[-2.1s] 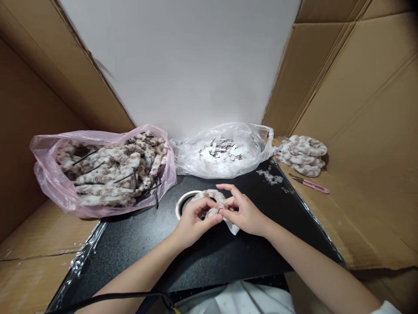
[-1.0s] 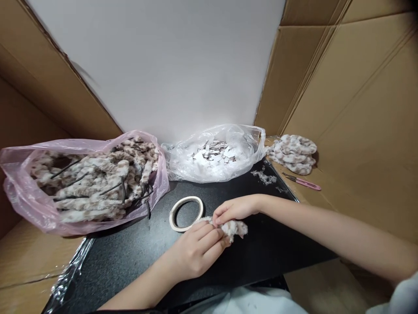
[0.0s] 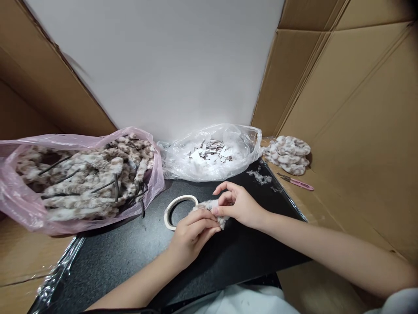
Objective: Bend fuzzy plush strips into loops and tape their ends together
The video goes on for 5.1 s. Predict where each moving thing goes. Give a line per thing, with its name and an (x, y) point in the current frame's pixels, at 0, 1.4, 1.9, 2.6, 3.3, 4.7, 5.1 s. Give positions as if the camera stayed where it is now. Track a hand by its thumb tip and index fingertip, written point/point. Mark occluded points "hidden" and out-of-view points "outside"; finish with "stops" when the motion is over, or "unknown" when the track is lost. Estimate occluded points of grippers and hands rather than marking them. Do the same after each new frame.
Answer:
fuzzy white and brown plush loop: (210, 211) (213, 215) (219, 222) (220, 223) (225, 224) (214, 222) (211, 222)
left hand: (216, 227)/(220, 228) (217, 227)/(214, 241) (219, 230)/(213, 240) (218, 234)/(218, 235) (217, 231)/(217, 236) (221, 219)/(211, 225) (219, 218)/(217, 224)
right hand: (210, 215)/(216, 197) (217, 234)/(223, 226) (223, 237)/(227, 236) (221, 215)/(225, 225) (222, 216)/(222, 217) (225, 215)/(224, 220) (222, 216)/(221, 220)

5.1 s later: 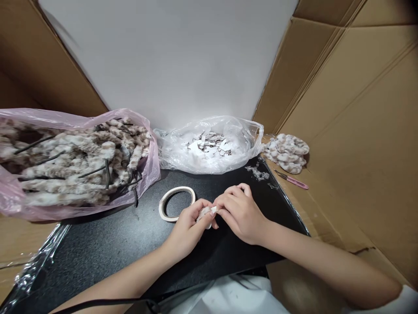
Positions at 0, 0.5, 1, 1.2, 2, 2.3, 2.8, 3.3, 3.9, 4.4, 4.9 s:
fuzzy white and brown plush loop: (208, 215) (209, 234) (217, 229) (217, 228) (215, 230) (214, 231) (213, 229) (209, 231) (213, 235) stops
left hand: (217, 211)/(214, 217) (219, 218)/(209, 231) (219, 220)/(212, 234) (219, 222)/(213, 238) (218, 224)/(216, 228) (217, 222)/(215, 226) (216, 228)/(211, 227) (213, 216)/(211, 225) (216, 215)/(208, 227) (211, 214)/(208, 222) (215, 219)/(216, 216)
right hand: (220, 209)/(219, 213) (226, 219)/(221, 222) (230, 222)/(227, 219) (217, 229)/(223, 225) (216, 220)/(231, 229) (216, 215)/(226, 231) (214, 224)/(228, 229) (217, 222)/(226, 231) (215, 222)/(227, 230) (219, 221)/(218, 223) (218, 224)/(216, 222)

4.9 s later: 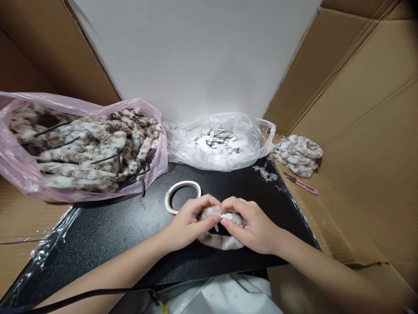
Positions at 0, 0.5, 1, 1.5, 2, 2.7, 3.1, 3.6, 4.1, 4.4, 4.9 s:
fuzzy white and brown plush loop: (219, 229) (217, 245) (214, 251) (211, 254) (211, 238) (221, 219) (236, 226) (242, 226) (255, 225) (255, 226) (253, 223)
pink thread snips: (302, 184) (302, 184) (302, 184) (302, 184) (302, 184) (302, 184) (306, 182) (318, 186) (295, 206) (290, 206) (289, 199)
left hand: (221, 216)/(222, 213) (221, 217)/(218, 219) (223, 220)/(222, 220) (221, 219)/(222, 220) (216, 213)/(207, 207) (233, 215)/(235, 206) (251, 207)/(250, 200) (258, 206)/(254, 199) (273, 207)/(268, 200) stops
right hand: (224, 221)/(222, 219) (227, 224)/(229, 226) (226, 226)/(228, 228) (225, 225)/(227, 227) (223, 206)/(225, 211) (288, 188)/(288, 184) (306, 185)/(305, 186) (312, 189)/(312, 198) (279, 211)/(284, 219) (277, 209)/(285, 220) (282, 198)/(286, 211)

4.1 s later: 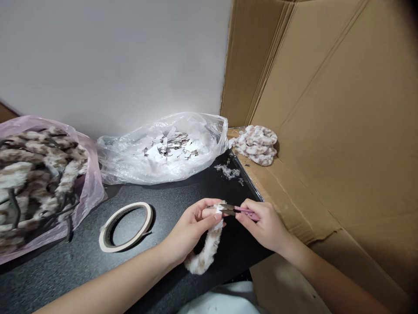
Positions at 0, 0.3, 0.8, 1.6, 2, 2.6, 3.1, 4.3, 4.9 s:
fuzzy white and brown plush loop: (207, 241) (208, 241) (207, 238) (177, 252) (131, 257) (175, 217) (183, 219) hidden hidden
pink thread snips: (240, 210) (238, 210) (240, 201) (265, 176) stops
left hand: (224, 215)/(224, 205) (226, 215)/(225, 206) (226, 211)/(224, 205) (188, 222)/(189, 218) (139, 222)/(153, 214) (148, 202)/(164, 208) (161, 213)/(174, 226) outside outside
right hand: (235, 214)/(244, 220) (233, 213)/(245, 221) (238, 198)/(246, 210) (259, 176)/(262, 177) (252, 176)/(251, 171) (196, 180)/(200, 195) (184, 179)/(197, 187) (234, 165)/(231, 162) (237, 164)/(236, 163)

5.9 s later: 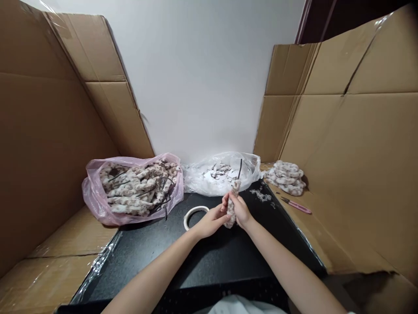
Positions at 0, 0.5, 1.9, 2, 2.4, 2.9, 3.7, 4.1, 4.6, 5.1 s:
fuzzy plush strip with black cord: (232, 205) (234, 211) (242, 206) (243, 208) (242, 212) (245, 209) (245, 201) (239, 209) (237, 211) (236, 200)
left hand: (232, 219)/(233, 212) (226, 212)/(224, 215) (227, 219)/(219, 225) (228, 222)/(219, 228) (228, 223)/(219, 228) (228, 224)/(220, 229) (217, 210)/(211, 215) (204, 209)/(203, 209) (209, 212)/(206, 216) (200, 203)/(192, 212)
right hand: (228, 192)/(225, 200) (236, 186)/(235, 188) (269, 178)/(272, 187) (272, 177)/(274, 187) (266, 176)/(267, 186) (283, 175)/(275, 178) (293, 177)/(292, 184) (283, 179)/(283, 185) (278, 179)/(279, 184) (284, 182)/(286, 187)

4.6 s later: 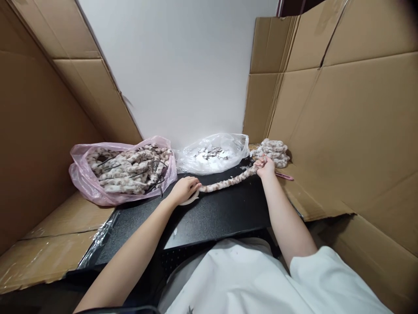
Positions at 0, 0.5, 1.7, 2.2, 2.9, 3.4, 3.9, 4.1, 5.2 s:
fuzzy plush strip with black cord: (228, 183) (226, 174) (224, 171) (223, 172) (220, 172) (207, 189) (202, 197) (198, 189) (197, 187)
left hand: (201, 185)/(199, 189) (192, 178)/(186, 186) (184, 176)/(178, 184) (183, 175)/(176, 184) (178, 173)/(170, 182) (185, 171)/(193, 173) (193, 177)/(195, 186) (187, 168)/(188, 180) (182, 166)/(181, 178)
right hand: (264, 153)/(265, 157) (270, 155)/(271, 159) (272, 155)/(274, 159) (273, 153)/(274, 159) (270, 153)/(270, 157) (207, 162)/(205, 163) (201, 185)/(195, 181) (244, 255)/(220, 274) unknown

